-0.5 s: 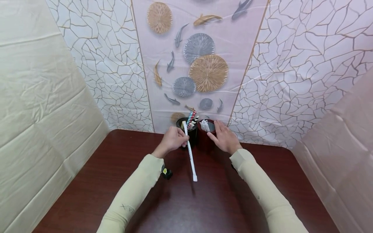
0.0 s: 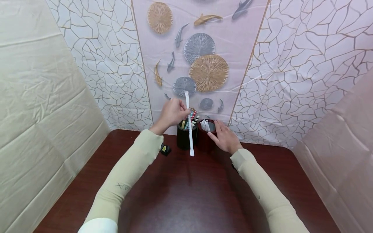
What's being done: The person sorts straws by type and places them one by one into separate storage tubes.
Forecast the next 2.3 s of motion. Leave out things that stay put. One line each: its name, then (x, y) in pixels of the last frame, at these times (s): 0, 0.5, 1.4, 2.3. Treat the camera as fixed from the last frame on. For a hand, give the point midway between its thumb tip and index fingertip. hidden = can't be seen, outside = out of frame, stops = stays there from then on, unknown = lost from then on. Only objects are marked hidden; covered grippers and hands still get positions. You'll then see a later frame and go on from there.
white paper-wrapped straw: (189, 124) (192, 92) (204, 96) hidden
left hand: (192, 112) (194, 82) (206, 88) (207, 103)

